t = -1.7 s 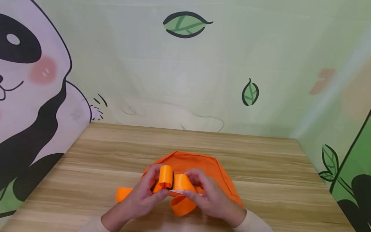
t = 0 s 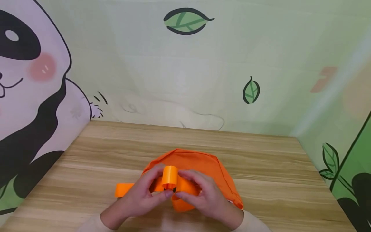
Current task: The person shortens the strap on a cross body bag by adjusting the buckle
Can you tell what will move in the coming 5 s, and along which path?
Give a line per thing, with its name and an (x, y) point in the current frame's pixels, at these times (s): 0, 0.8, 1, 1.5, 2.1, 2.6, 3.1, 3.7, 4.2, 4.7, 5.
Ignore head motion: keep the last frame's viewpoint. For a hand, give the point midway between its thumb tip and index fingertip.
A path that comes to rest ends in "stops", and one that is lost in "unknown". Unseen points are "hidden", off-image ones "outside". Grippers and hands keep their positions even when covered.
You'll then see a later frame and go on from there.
left hand: (173, 177) (172, 181) (172, 181) (164, 180) (149, 180) (179, 178) (173, 176) (175, 175) (174, 175) (174, 174) (171, 172)
right hand: (175, 179) (174, 179) (175, 180) (183, 178) (188, 177) (183, 176) (188, 179) (184, 178) (180, 179) (179, 178) (185, 178)

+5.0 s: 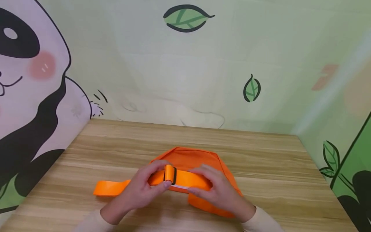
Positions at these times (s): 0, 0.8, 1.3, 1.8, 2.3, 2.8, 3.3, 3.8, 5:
left hand: (171, 171) (176, 174) (177, 176) (172, 172) (173, 174) (173, 182) (173, 184) (174, 185) (148, 178)
right hand: (185, 177) (178, 179) (178, 179) (187, 177) (181, 178) (177, 179) (177, 180) (180, 179) (192, 179)

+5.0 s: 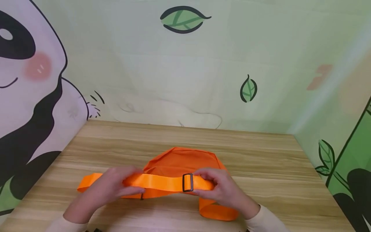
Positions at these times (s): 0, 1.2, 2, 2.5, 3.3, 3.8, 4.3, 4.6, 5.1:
left hand: (146, 179) (177, 181) (178, 179) (176, 178) (175, 177) (176, 176) (172, 176) (174, 180) (175, 182)
right hand: (190, 180) (187, 181) (183, 181) (181, 182) (182, 181) (183, 181) (186, 181) (183, 182) (179, 181)

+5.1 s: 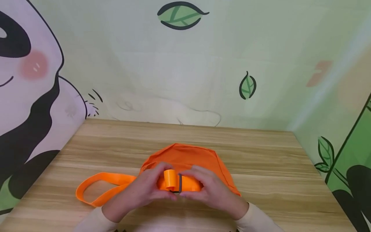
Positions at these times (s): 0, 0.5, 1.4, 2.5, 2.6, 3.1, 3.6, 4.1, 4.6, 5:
left hand: (174, 180) (174, 182) (152, 178) (179, 179) (179, 178) (179, 177) (179, 177) (175, 172) (178, 175) (181, 178)
right hand: (178, 180) (178, 181) (192, 177) (191, 180) (190, 180) (184, 179) (181, 180) (187, 178) (182, 179) (182, 180)

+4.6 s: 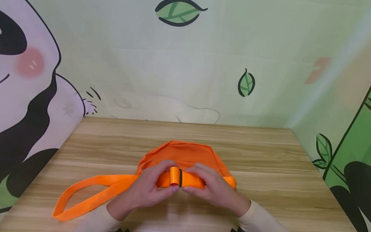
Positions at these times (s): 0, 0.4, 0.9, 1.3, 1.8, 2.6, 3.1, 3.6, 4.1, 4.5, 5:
left hand: (177, 173) (180, 176) (176, 171) (179, 172) (181, 174) (179, 176) (183, 181) (183, 181) (177, 177) (173, 177) (156, 175)
right hand: (181, 177) (181, 178) (188, 176) (184, 175) (184, 177) (186, 176) (184, 178) (184, 178) (186, 176) (188, 177) (199, 172)

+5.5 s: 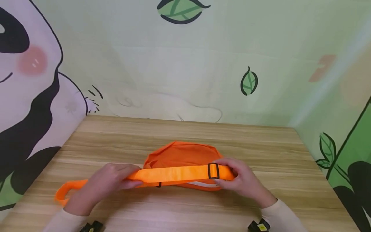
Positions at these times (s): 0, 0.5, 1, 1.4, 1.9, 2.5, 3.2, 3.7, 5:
left hand: (144, 173) (175, 170) (192, 172) (192, 173) (190, 175) (188, 174) stops
right hand: (209, 169) (202, 169) (200, 171) (199, 173) (195, 175) (196, 174) (192, 173) stops

